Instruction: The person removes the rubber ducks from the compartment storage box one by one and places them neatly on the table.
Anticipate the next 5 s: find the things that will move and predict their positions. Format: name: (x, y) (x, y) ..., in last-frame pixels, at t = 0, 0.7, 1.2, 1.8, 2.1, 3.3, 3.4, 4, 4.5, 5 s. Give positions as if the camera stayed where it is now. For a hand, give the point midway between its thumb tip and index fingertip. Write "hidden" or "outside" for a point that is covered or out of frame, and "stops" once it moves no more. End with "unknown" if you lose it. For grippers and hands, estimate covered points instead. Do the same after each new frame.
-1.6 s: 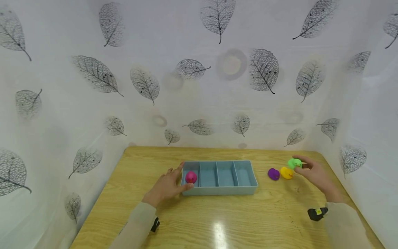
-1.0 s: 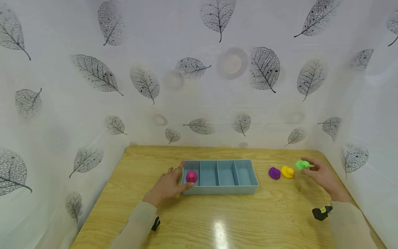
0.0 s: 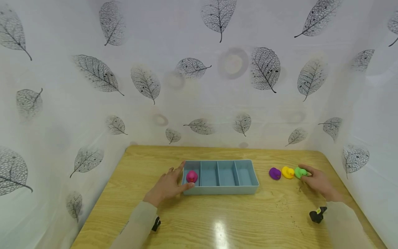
right hand: (301, 171) (301, 171) (302, 171) (306, 164) (295, 160) (230, 164) (224, 166) (202, 171) (195, 173) (192, 175)

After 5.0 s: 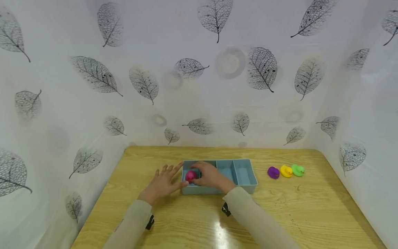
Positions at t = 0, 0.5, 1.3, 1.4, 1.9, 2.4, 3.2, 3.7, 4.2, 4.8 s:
pink rubber duck: (190, 177) (190, 177) (190, 176) (190, 176) (190, 175) (194, 170) (200, 162) (216, 159) (229, 158) (255, 154)
right hand: (191, 175) (190, 175) (188, 176) (188, 176) (189, 177) (192, 171) (197, 163) (214, 159) (226, 158) (253, 153)

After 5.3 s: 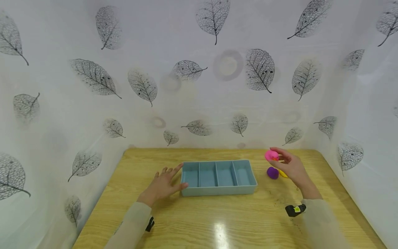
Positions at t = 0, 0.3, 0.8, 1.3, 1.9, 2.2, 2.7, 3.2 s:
pink rubber duck: (272, 156) (280, 157) (293, 159) (303, 161) (311, 165) (313, 167) (311, 171) (310, 170)
right hand: (271, 155) (278, 156) (291, 157) (302, 159) (308, 163) (311, 165) (309, 169) (308, 169)

